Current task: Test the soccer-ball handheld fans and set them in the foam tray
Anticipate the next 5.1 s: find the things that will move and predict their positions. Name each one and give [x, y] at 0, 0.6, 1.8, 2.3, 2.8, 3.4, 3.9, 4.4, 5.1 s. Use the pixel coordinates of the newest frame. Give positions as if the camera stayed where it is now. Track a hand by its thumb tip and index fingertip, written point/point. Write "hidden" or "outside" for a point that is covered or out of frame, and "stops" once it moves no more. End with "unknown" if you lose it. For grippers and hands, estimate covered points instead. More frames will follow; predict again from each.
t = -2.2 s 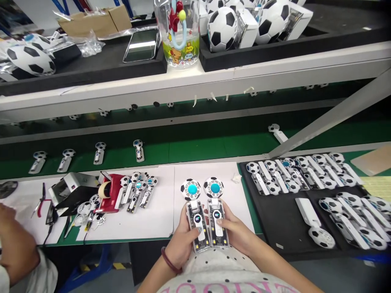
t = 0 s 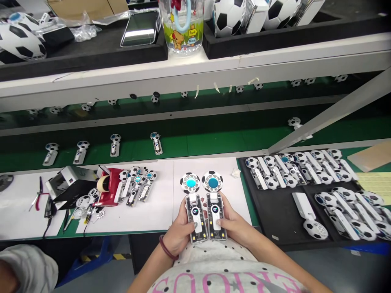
soccer-ball handheld fan: [195, 208] [195, 208] hidden hidden [179, 182] [177, 173] [175, 183] [185, 204] [179, 204]
soccer-ball handheld fan: [215, 206] [215, 206] hidden hidden hidden [224, 127] stops

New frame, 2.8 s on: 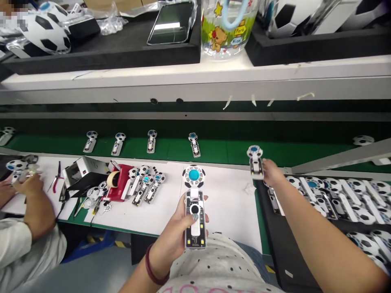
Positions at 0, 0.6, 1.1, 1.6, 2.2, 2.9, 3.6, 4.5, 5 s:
soccer-ball handheld fan: [194, 206] [195, 199] [192, 216] [202, 245] [188, 221] [180, 151] [179, 166] [181, 203] [181, 203]
soccer-ball handheld fan: [194, 144] [194, 144] [194, 144] [194, 144] [194, 144] [191, 135] [185, 119] [231, 101] [230, 126]
soccer-ball handheld fan: [152, 141] [152, 141] [152, 141] [152, 141] [152, 141] [152, 141] [152, 141] [152, 141] [194, 123]
left hand: [200, 215]/[199, 194] [201, 210]/[203, 189] [196, 230]/[201, 198] [202, 260]/[210, 221] [192, 221]/[190, 212] [186, 162]/[186, 149] [181, 173]/[183, 161] [189, 154]/[188, 153] [204, 148]/[202, 148]

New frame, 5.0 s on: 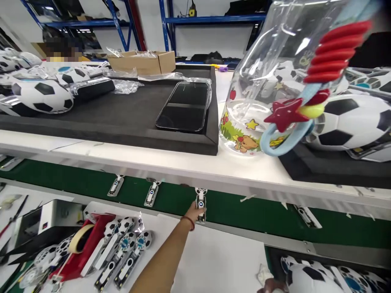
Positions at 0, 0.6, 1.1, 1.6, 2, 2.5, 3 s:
left hand: [205, 206]/[202, 203] outside outside unknown

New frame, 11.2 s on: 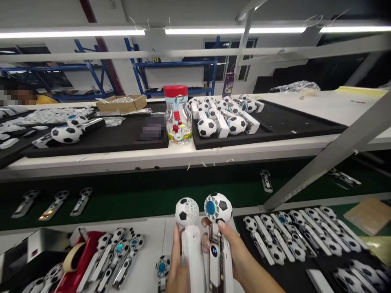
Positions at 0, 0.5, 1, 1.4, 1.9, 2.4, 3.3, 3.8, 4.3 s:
soccer-ball handheld fan: [219, 240] [217, 271] outside outside [211, 288] [212, 283] [214, 284] stops
soccer-ball handheld fan: [190, 240] [167, 270] outside outside [175, 286] [176, 281] [180, 280] stops
left hand: [187, 237]/[177, 224] [171, 286]/[136, 256] outside/[163, 271] outside/[184, 285] outside/[173, 269] outside/[171, 256] outside/[177, 257] outside/[172, 255] outside/[175, 260]
right hand: [218, 220]/[207, 226] [224, 234]/[209, 243] [216, 283]/[211, 271] outside/[209, 281] outside/[207, 268] outside/[207, 255] outside/[208, 258] outside/[206, 261] outside/[210, 260]

